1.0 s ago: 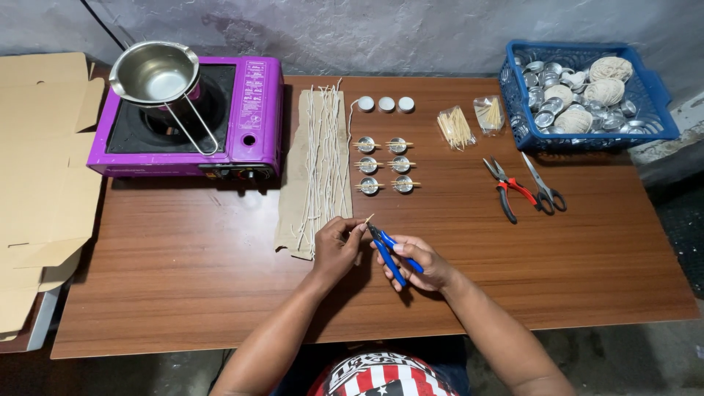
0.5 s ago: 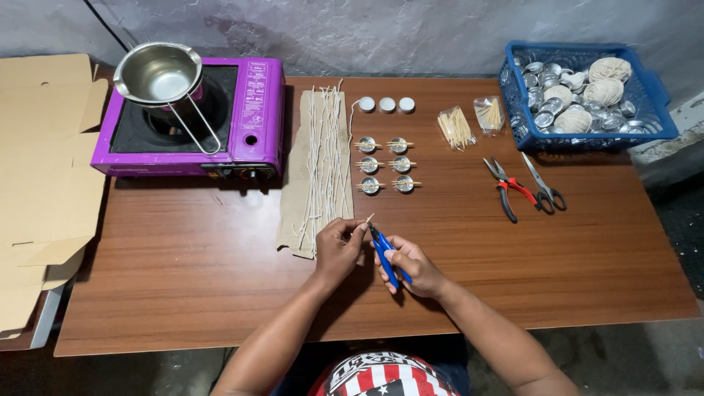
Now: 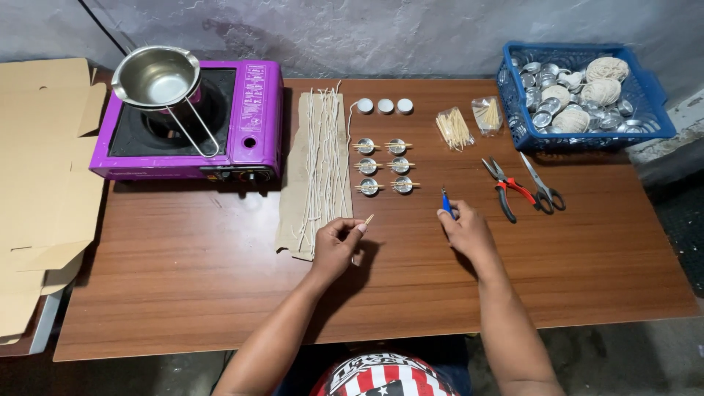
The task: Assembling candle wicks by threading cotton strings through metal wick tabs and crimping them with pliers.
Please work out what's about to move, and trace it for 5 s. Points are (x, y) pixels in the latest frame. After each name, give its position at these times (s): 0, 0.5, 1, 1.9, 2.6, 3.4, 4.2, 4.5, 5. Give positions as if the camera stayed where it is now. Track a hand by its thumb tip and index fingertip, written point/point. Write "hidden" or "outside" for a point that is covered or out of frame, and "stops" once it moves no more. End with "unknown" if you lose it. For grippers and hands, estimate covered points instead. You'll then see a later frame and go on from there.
red and black needle-nose pliers: (506, 186) (506, 186) (506, 186) (505, 182) (494, 177) (406, 230) (402, 236) (401, 241) (414, 221)
cotton wick with toothpick holder: (364, 224) (364, 224) (370, 233) (367, 226) (363, 228) (363, 232) (365, 236) (365, 242) (361, 230)
left hand: (363, 227)/(365, 225) (364, 228)/(364, 224) (373, 236)/(373, 234) (364, 228)/(367, 226) (363, 229)/(366, 228) (361, 232)/(363, 235) (367, 238)/(366, 243) (366, 244)/(365, 250) (361, 233)/(362, 233)
right hand: (441, 214)/(445, 207) (442, 216)/(466, 199) (424, 213)/(423, 206) (494, 188)/(515, 176) (494, 185)/(491, 190) (410, 247)/(416, 244) (406, 249)/(411, 247) (404, 256)/(410, 252) (415, 235)/(421, 234)

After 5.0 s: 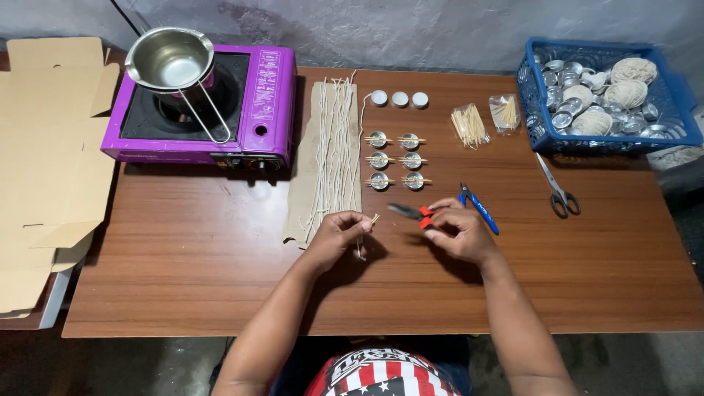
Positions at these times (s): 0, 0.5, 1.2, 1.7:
red and black needle-nose pliers: (426, 218) (501, 187) stops
cotton wick with toothpick holder: (371, 223) (382, 230) (386, 238) (386, 240)
left hand: (371, 226)/(371, 227) (382, 233)/(382, 234) (385, 241)/(383, 239) (384, 246)/(382, 242)
right hand: (426, 232)/(432, 231) (492, 198)/(502, 203) (395, 241)/(392, 238) (392, 244)/(392, 241)

